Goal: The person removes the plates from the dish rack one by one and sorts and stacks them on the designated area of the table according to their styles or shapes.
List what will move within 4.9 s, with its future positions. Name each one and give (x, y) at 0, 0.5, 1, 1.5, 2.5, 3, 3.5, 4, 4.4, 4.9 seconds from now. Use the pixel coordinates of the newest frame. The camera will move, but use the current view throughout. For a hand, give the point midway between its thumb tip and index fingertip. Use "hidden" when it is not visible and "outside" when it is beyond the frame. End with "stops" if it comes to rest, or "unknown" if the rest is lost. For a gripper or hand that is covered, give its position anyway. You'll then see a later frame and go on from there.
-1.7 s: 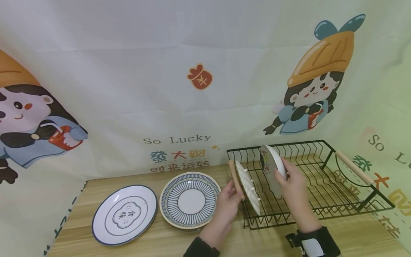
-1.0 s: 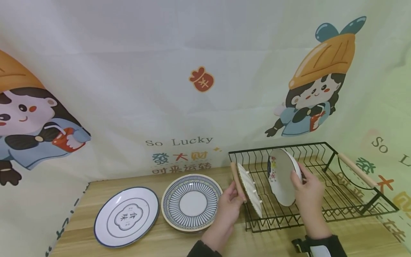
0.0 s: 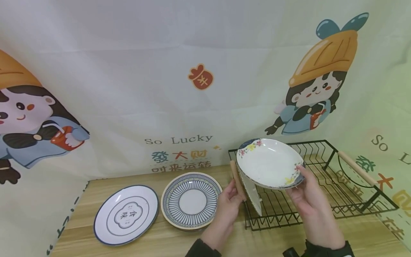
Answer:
white floral dish with blue edges: (270, 163) (251, 168) (244, 173) (240, 179) (223, 176) (211, 172) (206, 174) (196, 177) (191, 188) (189, 195)
yellow woven bamboo-style plate: (252, 193) (252, 193) (252, 193) (252, 193) (252, 193) (252, 193) (248, 185) (246, 182) stops
left hand: (231, 182) (235, 182) (203, 169) (207, 173) (192, 175) (183, 174) (177, 175) (170, 180) (168, 188) (167, 194)
right hand: (286, 160) (266, 161) (260, 163) (256, 164) (254, 166) (249, 176) (238, 181) stops

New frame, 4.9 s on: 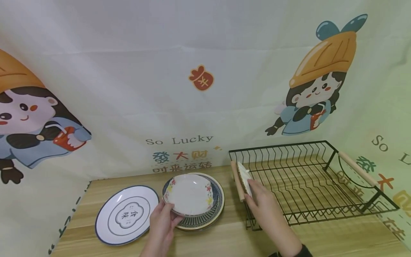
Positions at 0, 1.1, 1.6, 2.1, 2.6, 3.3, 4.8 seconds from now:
left hand: (168, 194) (167, 191) (169, 193) (168, 198) (168, 199) (167, 199) (221, 183)

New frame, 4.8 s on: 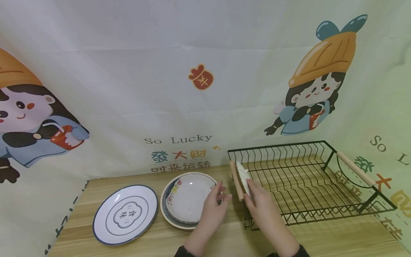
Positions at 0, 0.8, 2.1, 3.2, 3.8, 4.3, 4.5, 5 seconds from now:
yellow woven bamboo-style plate: (244, 180) (244, 179) (268, 181) (252, 175) (246, 178) (235, 178) (229, 180) (201, 181)
left hand: (220, 182) (231, 181) (231, 182) (233, 181) (210, 168) (203, 173) (198, 174) (172, 178)
right hand: (237, 182) (238, 182) (273, 171) (270, 171) (263, 172) (253, 172) (247, 174) (244, 175)

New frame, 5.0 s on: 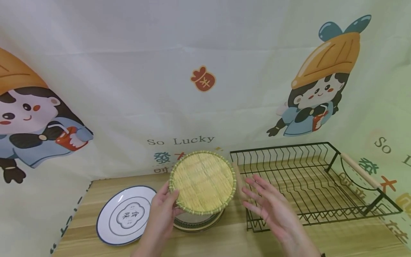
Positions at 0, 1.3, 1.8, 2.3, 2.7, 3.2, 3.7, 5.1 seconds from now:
yellow woven bamboo-style plate: (203, 182) (150, 197) (134, 202) (125, 211) (125, 212) (123, 216) (126, 216) hidden
left hand: (175, 178) (129, 195) (113, 206) (104, 215) (105, 215) (105, 220) (103, 219) unknown
right hand: (247, 176) (239, 191) (238, 203) (239, 202) stops

